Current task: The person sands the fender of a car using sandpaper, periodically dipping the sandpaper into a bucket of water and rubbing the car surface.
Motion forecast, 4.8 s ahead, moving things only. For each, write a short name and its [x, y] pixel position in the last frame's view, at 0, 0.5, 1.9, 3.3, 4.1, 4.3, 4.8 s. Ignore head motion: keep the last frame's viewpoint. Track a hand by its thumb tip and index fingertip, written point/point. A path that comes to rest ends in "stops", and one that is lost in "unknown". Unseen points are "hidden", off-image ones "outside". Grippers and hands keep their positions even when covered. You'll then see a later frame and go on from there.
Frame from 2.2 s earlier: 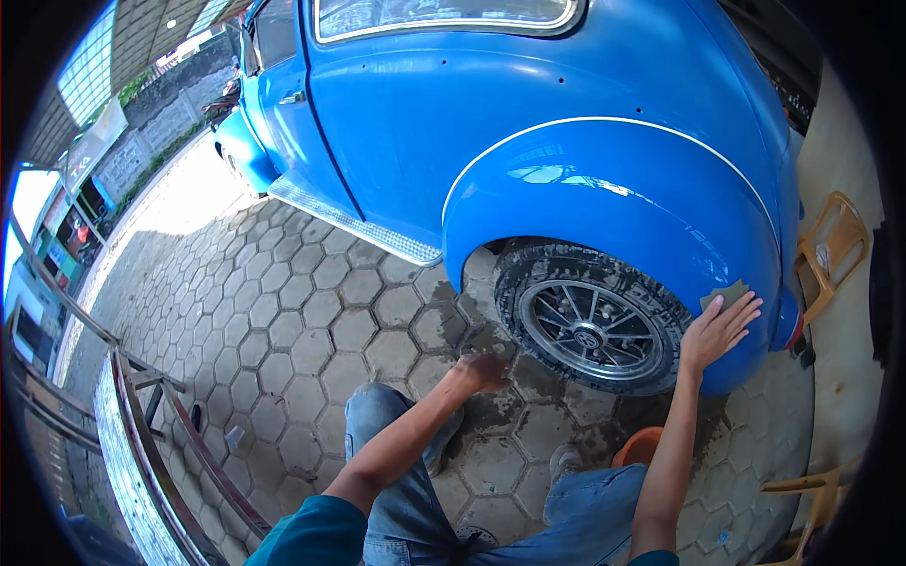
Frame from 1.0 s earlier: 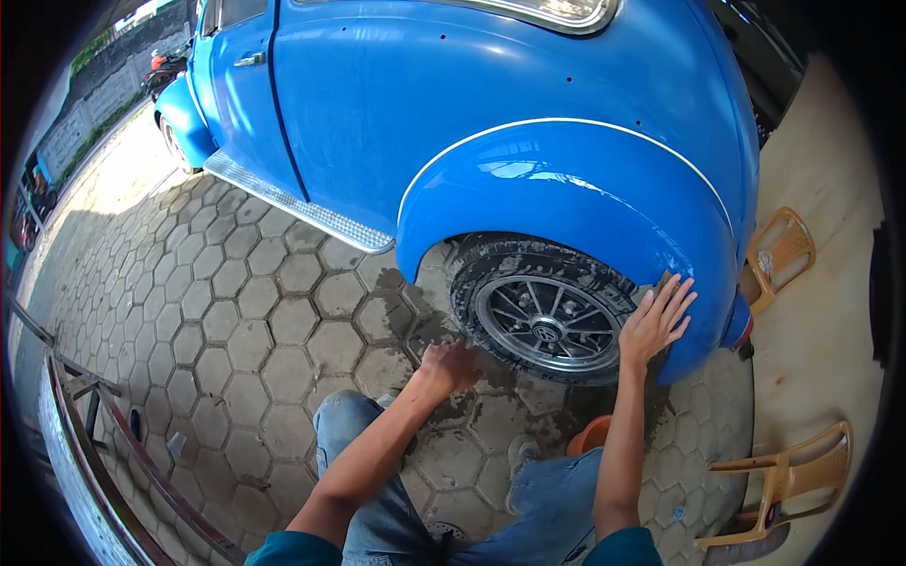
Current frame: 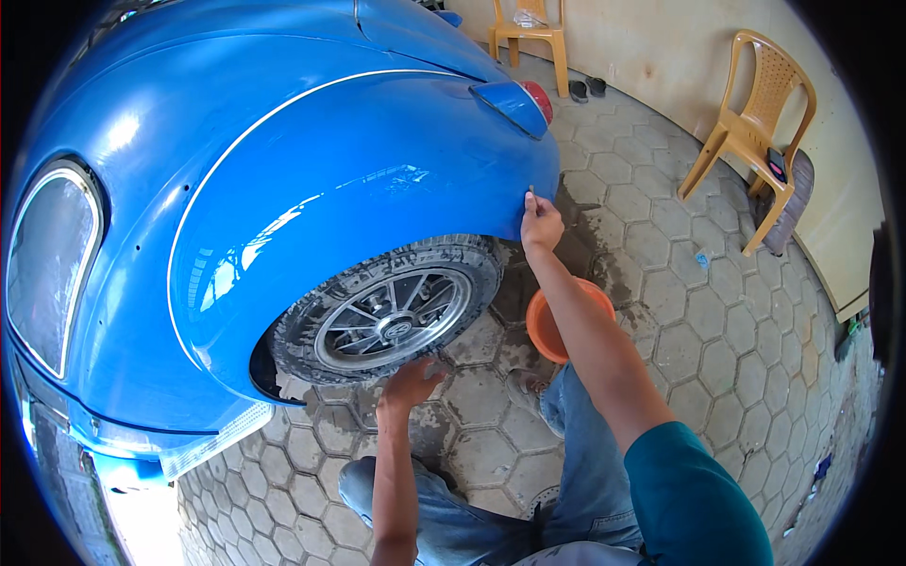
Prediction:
small folded grey sandpaper: [531, 194] [442, 163] [374, 220] [372, 220] [301, 299] [314, 285] [408, 226]
left hand: [443, 374]/[429, 359] [400, 424]/[388, 411] [421, 384]/[406, 366] [394, 405]/[381, 391] [370, 440]/[355, 426] [374, 425]/[360, 411] [425, 367]/[412, 354]
right hand: [529, 196]/[531, 201] [434, 185]/[441, 166] [383, 241]/[369, 233] [370, 245]/[364, 226] [313, 312]/[295, 308] [326, 296]/[309, 293] [419, 241]/[405, 236]

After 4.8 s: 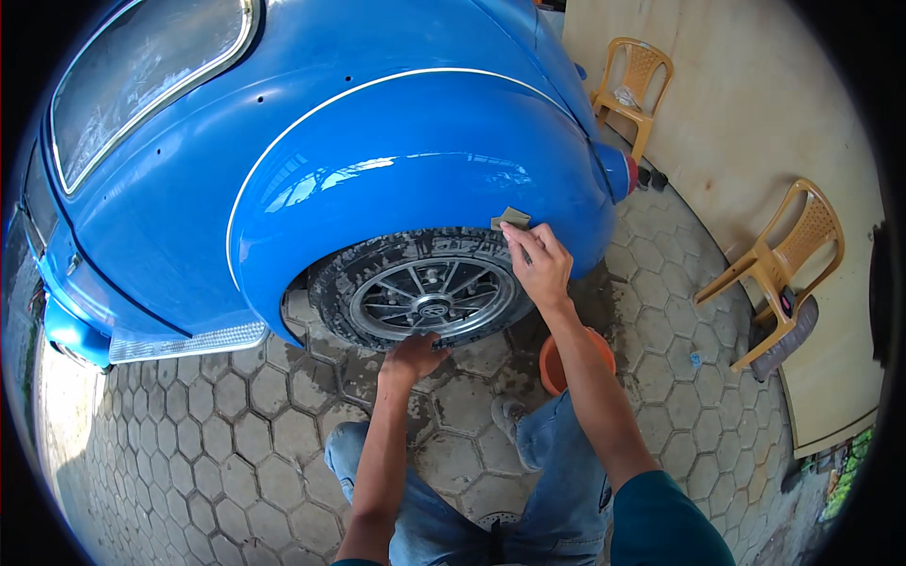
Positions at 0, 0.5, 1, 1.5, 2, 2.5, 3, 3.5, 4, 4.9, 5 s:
small folded grey sandpaper: [511, 219] [587, 271] [557, 271] [502, 253] [404, 226] [359, 242] [415, 232] [510, 225] [561, 250] [549, 231] [541, 226]
left hand: [448, 352]/[435, 338] [478, 342]/[467, 330] [462, 346]/[450, 335] [428, 360]/[414, 346] [375, 393]/[362, 378] [357, 422]/[344, 408] [391, 392]/[378, 375] [445, 357]/[430, 341] [466, 348]/[454, 336] [440, 355]/[426, 341] [427, 358]/[415, 343]
right hand: [512, 236]/[507, 225] [592, 268]/[595, 264] [557, 270]/[554, 272] [516, 225]/[514, 227] [407, 231]/[411, 235] [364, 246]/[368, 249] [426, 234]/[426, 224] [522, 229]/[515, 227] [568, 250]/[559, 254] [555, 234]/[544, 237] [550, 231]/[534, 233]

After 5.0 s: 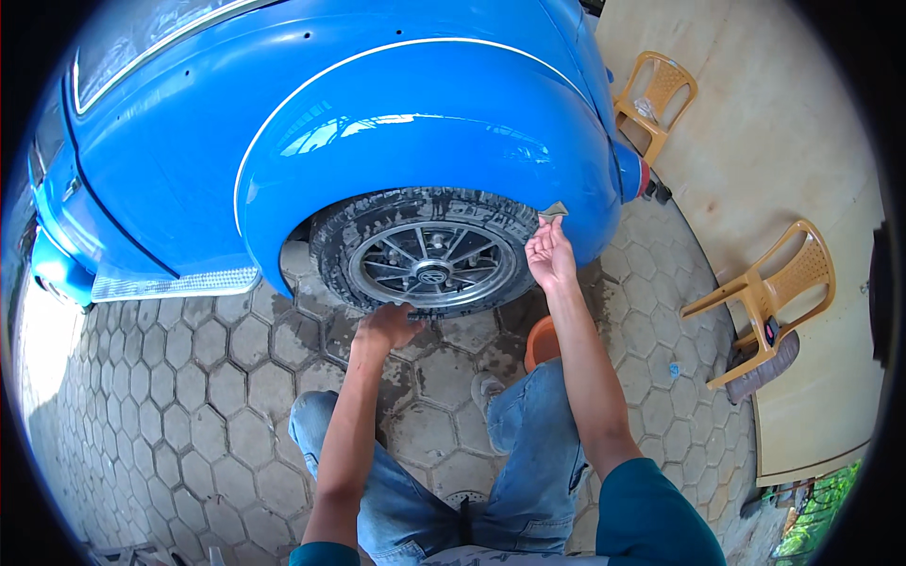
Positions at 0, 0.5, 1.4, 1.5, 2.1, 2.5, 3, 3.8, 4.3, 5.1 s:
small folded grey sandpaper: [553, 212] [484, 187] [287, 252] [285, 259] [288, 288] [419, 306] [578, 325] [542, 377] [578, 330] [294, 120]
left hand: [423, 324]/[411, 308] [382, 336]/[370, 320] [345, 348]/[332, 339] [342, 346]/[330, 336] [341, 345]/[327, 334] [360, 329]/[345, 317] [459, 321]/[445, 306] [477, 337]/[465, 326] [453, 332]/[442, 321] [413, 330]/[398, 320]
right hand: [562, 219]/[545, 217] [498, 196]/[493, 194] [289, 251]/[298, 255] [287, 257]/[297, 260] [290, 288]/[298, 289] [352, 342]/[355, 339] [574, 333]/[578, 331] [543, 377]/[542, 377] [582, 329]/[587, 325] [295, 122]/[291, 117]

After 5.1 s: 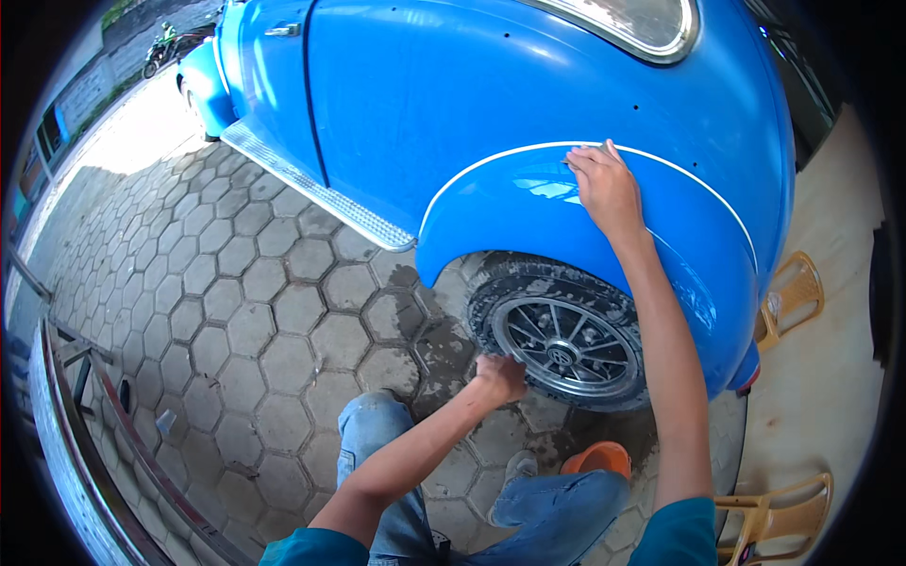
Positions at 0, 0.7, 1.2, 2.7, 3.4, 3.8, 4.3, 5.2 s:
small folded grey sandpaper: [573, 160] [752, 326] [700, 391] [655, 299] [722, 384] [722, 359] [697, 321] [717, 386]
left hand: [526, 390]/[515, 371] [582, 420]/[577, 402] [544, 414]/[540, 396] [504, 396]/[497, 379] [568, 422]/[564, 403] [550, 414]/[543, 397] [502, 392]/[493, 374] [572, 418]/[570, 398]
right hand: [575, 164]/[572, 155] [754, 329]/[755, 326] [697, 392]/[702, 388] [652, 307]/[662, 294] [706, 392]/[723, 383] [706, 366]/[728, 354] [674, 322]/[706, 314] [710, 394]/[725, 386]

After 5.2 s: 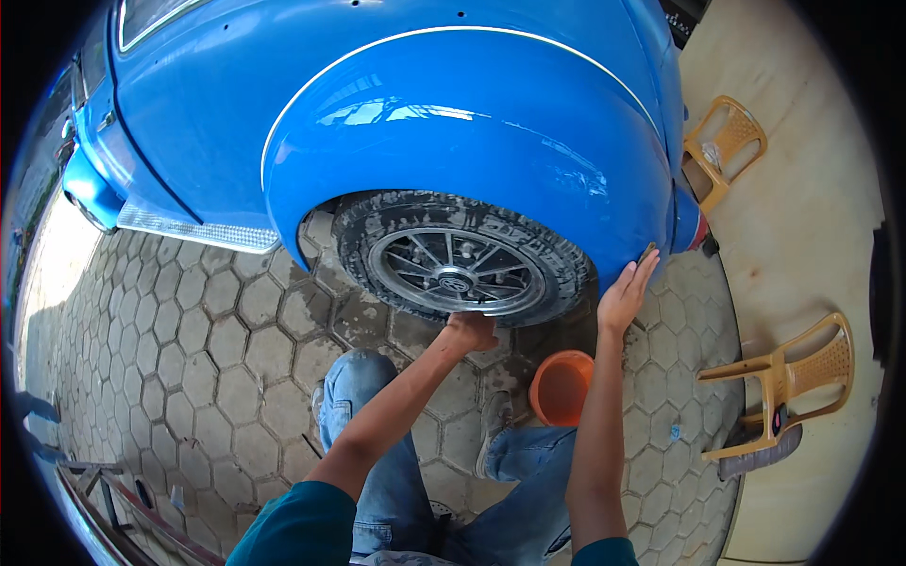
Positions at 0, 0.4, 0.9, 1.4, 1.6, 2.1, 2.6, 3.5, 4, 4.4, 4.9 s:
small folded grey sandpaper: [648, 253] [651, 257] [610, 199] [473, 170] [473, 169] [554, 196] [643, 290] [588, 184] [449, 173] [604, 205] [630, 288]
left hand: [497, 343]/[491, 323] [489, 350]/[481, 336] [428, 344]/[420, 326] [388, 352]/[377, 335] [399, 349]/[387, 331] [481, 343]/[469, 328] [476, 339]/[472, 331] [410, 350]/[401, 337] [388, 358]/[378, 346] [456, 356]/[454, 333] [424, 221]/[433, 190]
right hand: [642, 265]/[661, 251] [639, 261]/[655, 259] [595, 208]/[619, 196] [462, 186]/[480, 169] [469, 189]/[481, 171] [555, 212]/[564, 197] [640, 284]/[645, 289] [571, 196]/[587, 187] [456, 198]/[449, 177] [598, 223]/[609, 211] [630, 287]/[637, 283]

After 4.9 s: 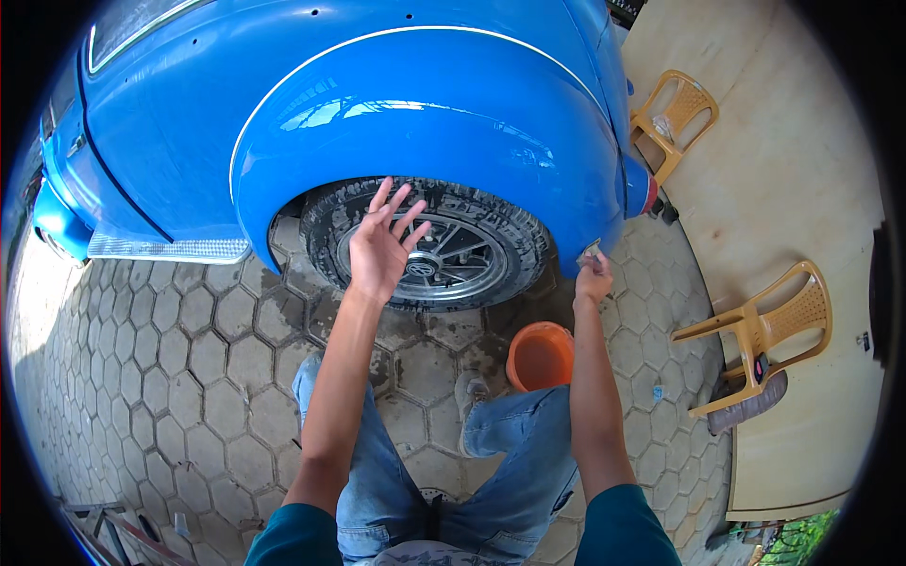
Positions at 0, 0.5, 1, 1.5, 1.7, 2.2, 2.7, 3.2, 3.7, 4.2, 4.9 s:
small folded grey sandpaper: [589, 255] [591, 252] [580, 242] [557, 192] [462, 165] [278, 172] [278, 179] [553, 118] [503, 115] [251, 222] hidden
left hand: [385, 206]/[390, 180] [359, 198]/[395, 163] [353, 192]/[388, 149] [342, 204]/[386, 162] [291, 227]/[332, 181] [283, 273]/[277, 262] [286, 278]/[281, 271] [374, 256]/[371, 247] [353, 263]/[348, 253] [266, 306]/[261, 297] [309, 262]/[303, 256]
right hand: [589, 253]/[595, 250] [593, 248]/[593, 251] [585, 242]/[581, 242] [553, 202]/[562, 198] [466, 184]/[472, 169] [293, 184]/[282, 171] [293, 191]/[279, 179] [553, 134]/[557, 126] [499, 133]/[505, 119] [261, 235]/[255, 230] [253, 133]/[257, 130]

